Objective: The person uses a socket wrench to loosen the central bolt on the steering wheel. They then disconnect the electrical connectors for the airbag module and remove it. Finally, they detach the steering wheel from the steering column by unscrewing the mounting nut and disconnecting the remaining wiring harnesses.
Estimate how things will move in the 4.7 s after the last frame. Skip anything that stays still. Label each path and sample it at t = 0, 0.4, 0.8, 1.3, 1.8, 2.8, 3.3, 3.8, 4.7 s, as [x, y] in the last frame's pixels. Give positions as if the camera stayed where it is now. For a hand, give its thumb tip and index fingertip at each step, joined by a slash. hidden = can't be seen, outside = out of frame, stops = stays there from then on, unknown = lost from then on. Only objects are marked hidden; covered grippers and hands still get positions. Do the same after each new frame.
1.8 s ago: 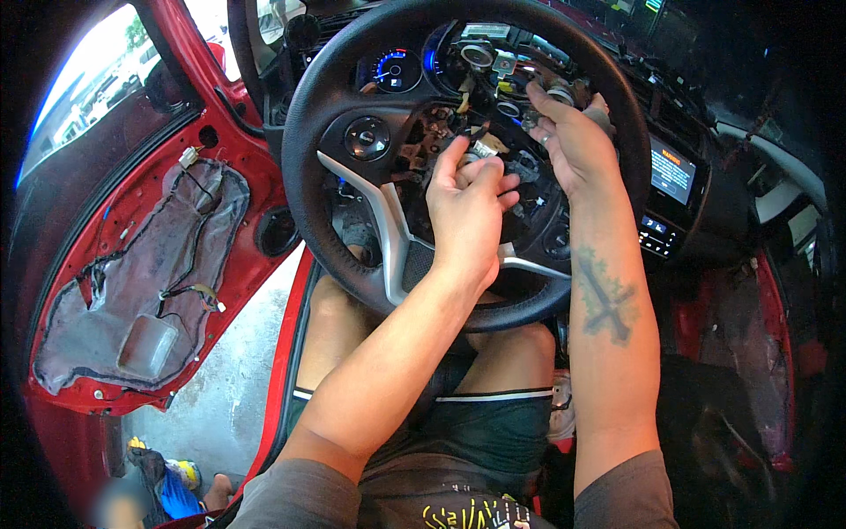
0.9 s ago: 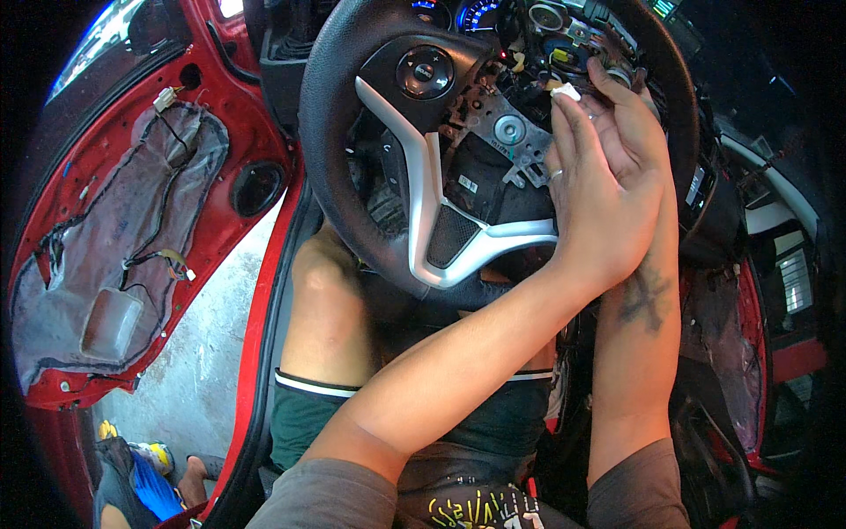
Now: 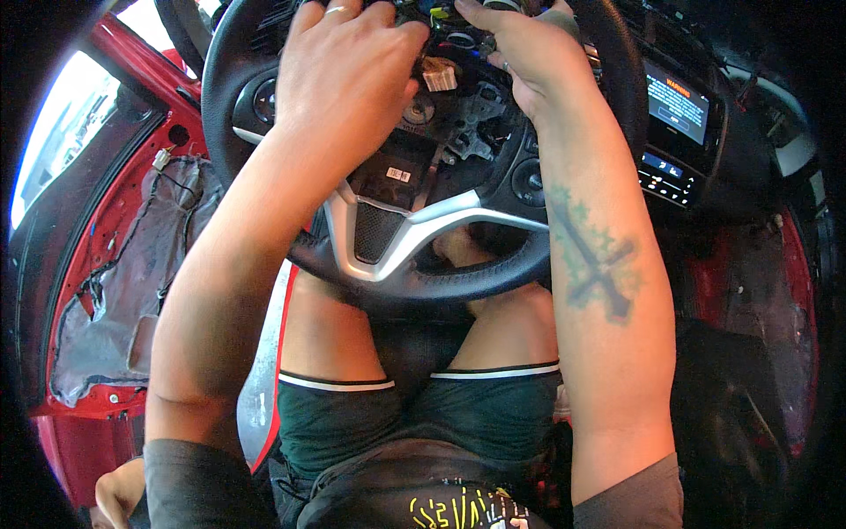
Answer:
ignition lock module with barcode label: [482, 8] hidden hidden hidden [459, 15] outside [486, 24] [473, 41] [486, 11]
left hand: [419, 63]/[407, 48] [423, 56]/[410, 51] [408, 48]/[412, 47] [380, 48]/[377, 45] [421, 94]/[413, 72] [487, 155]/[442, 75] [476, 149]/[421, 68] [449, 182]/[416, 94] [484, 175]/[425, 83]
right hand: [463, 0]/outside outside outside outside outside [481, 28]/outside [506, 53]/[540, 9] [516, 70]/[548, 33] [513, 41]/outside

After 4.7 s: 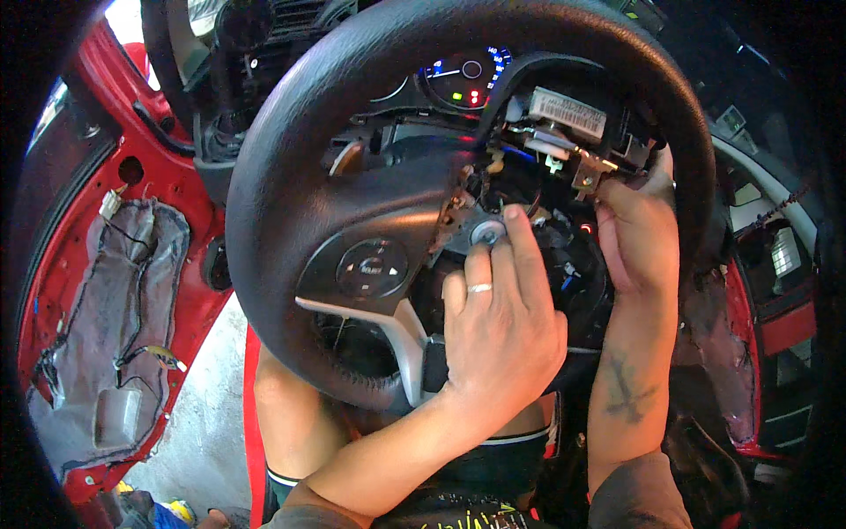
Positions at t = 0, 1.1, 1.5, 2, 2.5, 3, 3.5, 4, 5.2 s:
ignition lock module with barcode label: [576, 132] [493, 108] [530, 112] [520, 106] [584, 132] stops
left hand: [531, 305]/[505, 211] [469, 203]/[472, 185] [480, 200]/[486, 182] [484, 192]/[485, 168] [487, 200]/[490, 174] [482, 205]/[487, 180] [492, 195]/[488, 180] [486, 191]/[476, 177] [513, 197]/[510, 184]
right hand: [590, 175]/[620, 117] [518, 185]/[540, 130] [556, 150]/[589, 124] [553, 146]/[605, 117] [587, 219]/[618, 182] [545, 218]/[537, 177] [529, 210]/[540, 180] [530, 203]/[542, 181] [542, 200]/[551, 189]

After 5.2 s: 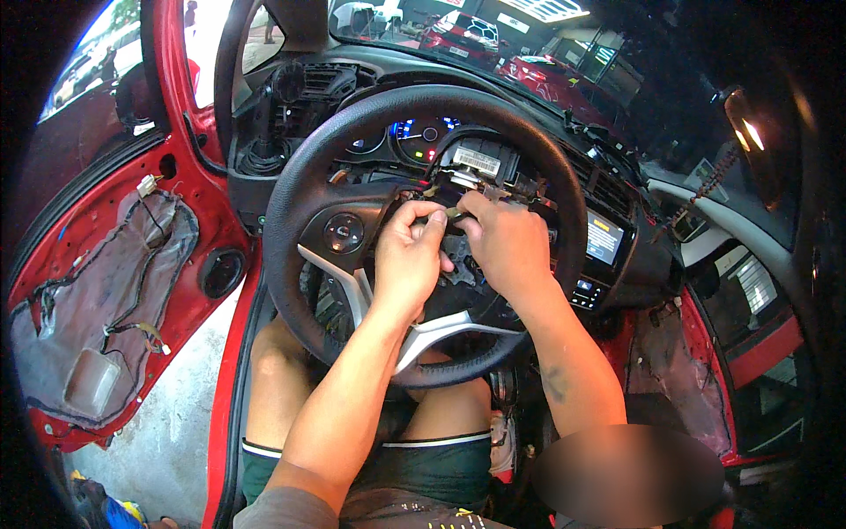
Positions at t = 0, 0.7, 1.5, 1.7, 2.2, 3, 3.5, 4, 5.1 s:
left hand: [444, 217]/[445, 211] [445, 305]/[453, 299] [467, 259]/[441, 227] [458, 258]/[440, 227] [458, 272]/[443, 225] [407, 272]/[409, 255] [434, 224]/[434, 203] [429, 212]/[431, 191] [414, 211]/[429, 192]
right hand: [466, 221]/[472, 212] [460, 214]/[461, 202] [461, 214]/[461, 202] [460, 225]/[461, 209] [456, 230]/[462, 207] [486, 243]/[490, 222] [484, 246]/[489, 231] [477, 207]/[477, 160] [485, 175]/[463, 165]

